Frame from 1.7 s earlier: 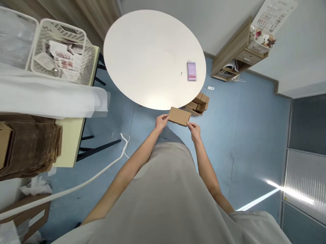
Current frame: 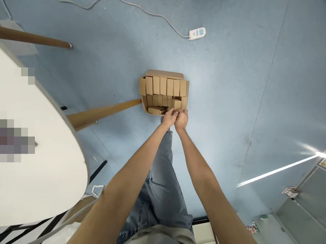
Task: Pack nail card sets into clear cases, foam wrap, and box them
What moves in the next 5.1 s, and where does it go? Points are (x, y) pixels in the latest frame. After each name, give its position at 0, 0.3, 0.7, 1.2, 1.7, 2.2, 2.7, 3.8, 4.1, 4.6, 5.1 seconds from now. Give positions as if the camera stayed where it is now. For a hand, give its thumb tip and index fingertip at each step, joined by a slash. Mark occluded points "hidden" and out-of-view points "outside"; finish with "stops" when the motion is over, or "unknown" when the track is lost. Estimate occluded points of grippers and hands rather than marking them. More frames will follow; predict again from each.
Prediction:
small brown cardboard box: (177, 104) (179, 101) (177, 101) (174, 112) hidden hidden hidden hidden hidden hidden hidden
right hand: (176, 113)/(175, 113) (178, 106)/(176, 108) (175, 108)/(173, 109) (181, 140)/(177, 137) outside outside unknown

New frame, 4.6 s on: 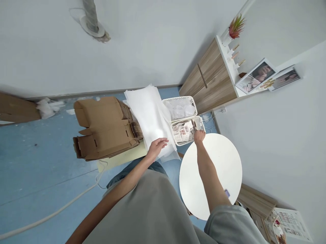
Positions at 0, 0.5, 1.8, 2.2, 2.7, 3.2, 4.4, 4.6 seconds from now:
card of purple press-on nails: (198, 125) (199, 138) (208, 173) (207, 164) (208, 162) (213, 167) (225, 169) (228, 173)
left hand: (168, 140)/(168, 139) (183, 144)/(183, 144) (204, 163)/(209, 174) (205, 164)/(208, 163) (206, 168)/(206, 156) (209, 162)/(210, 159) (226, 170)/(221, 161) (230, 175)/(225, 167)
right hand: (198, 133)/(197, 133) (199, 138)/(199, 141) (216, 174)/(216, 179) (216, 164)/(214, 169) (215, 163)/(214, 170) (224, 169)/(222, 172) (238, 174)/(231, 175) (242, 178)/(234, 178)

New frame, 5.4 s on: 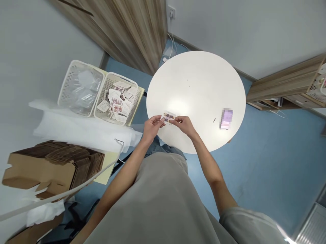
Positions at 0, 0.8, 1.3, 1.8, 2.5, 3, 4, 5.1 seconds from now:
card of purple press-on nails: (168, 118) (160, 120) stops
clear hinged plastic case: hidden hidden hidden (95, 100) (117, 112) (155, 115) (167, 132) (162, 134)
left hand: (166, 118)/(163, 117) (152, 123)/(152, 118) (103, 109)/(103, 102) (90, 100)/(83, 92) (111, 114)/(108, 102) (147, 117)/(149, 110) (167, 139)/(169, 123) (156, 139)/(161, 125)
right hand: (169, 120)/(174, 125) (164, 120)/(165, 122) (112, 101)/(121, 99) (91, 98)/(94, 92) (118, 107)/(127, 108) (157, 123)/(164, 120) (167, 141)/(173, 134) (167, 139)/(169, 137)

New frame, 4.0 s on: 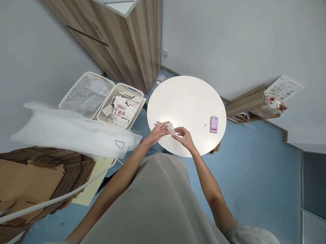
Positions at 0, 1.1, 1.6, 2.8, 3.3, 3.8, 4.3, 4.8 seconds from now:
card of purple press-on nails: (157, 124) (157, 124) hidden (160, 124) (163, 125) (173, 122) (165, 125) (163, 126)
clear hinged plastic case: (171, 128) (167, 130) (165, 127) (138, 131) (142, 127) (158, 123) (166, 122) (165, 122)
left hand: (172, 132)/(171, 122) (162, 133)/(165, 124) (158, 137)/(164, 122) (136, 134)/(138, 128) (140, 130)/(142, 125) (156, 124)/(159, 121) (161, 122)/(165, 121) (161, 121)/(165, 120)
right hand: (172, 135)/(175, 131) (172, 132)/(172, 133) (173, 118)/(172, 124) (162, 128)/(163, 125) (166, 127)/(166, 126) (175, 125)/(177, 124) (170, 128)/(168, 123) (168, 128)/(168, 123)

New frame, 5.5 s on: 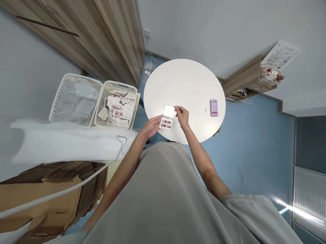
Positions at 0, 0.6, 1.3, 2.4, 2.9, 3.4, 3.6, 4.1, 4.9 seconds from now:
card of purple press-on nails: (166, 123) (165, 122) (166, 123) (158, 122) stops
clear hinged plastic case: (167, 118) (165, 121) (166, 122) (158, 122) stops
white foam wrap sheet: (71, 142) (71, 142) (71, 142) (71, 142) (71, 142) (71, 142) (71, 142) (68, 144) (140, 123)
left hand: (162, 118)/(165, 116) (159, 112)/(165, 114) (162, 116)/(165, 113) (155, 124)/(154, 122) (152, 126)/(152, 122) (118, 145)/(113, 142) (118, 145)/(111, 141) (116, 147)/(120, 144) (143, 133)/(148, 132)
right hand: (176, 104)/(173, 108) (170, 124)/(170, 123) (169, 127)/(170, 131) (160, 124)/(161, 128) (163, 124)/(163, 127) (137, 129)/(139, 128) (121, 134)/(123, 132) (116, 138)/(120, 136) (149, 120)/(155, 121)

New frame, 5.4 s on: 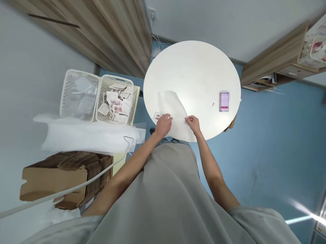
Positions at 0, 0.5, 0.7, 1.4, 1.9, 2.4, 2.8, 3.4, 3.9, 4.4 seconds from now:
card of purple press-on nails: (157, 117) (157, 117) (157, 117) (164, 117) (184, 120) (181, 120) (181, 120) stops
clear hinged plastic case: (157, 117) (157, 117) (157, 117) (164, 117) (184, 120) (181, 120) (181, 120) stops
white foam wrap sheet: (175, 117) (181, 116) (181, 117) (185, 114) (185, 114) (181, 111) stops
left hand: (170, 122)/(174, 120) (175, 128)/(180, 123) (173, 125)/(175, 118) (163, 122)/(164, 114) (181, 124)/(184, 116) (175, 120)/(177, 116) (177, 120)/(176, 120) (175, 120)/(174, 118) (177, 122)/(181, 118) (179, 127)/(181, 118)
right hand: (185, 117)/(187, 120) (193, 121)/(194, 123) (192, 125)/(193, 127) (198, 121)/(200, 121) (199, 124)/(199, 126) (182, 123)/(182, 125) (175, 125)/(175, 127) (184, 121)/(186, 122) stops

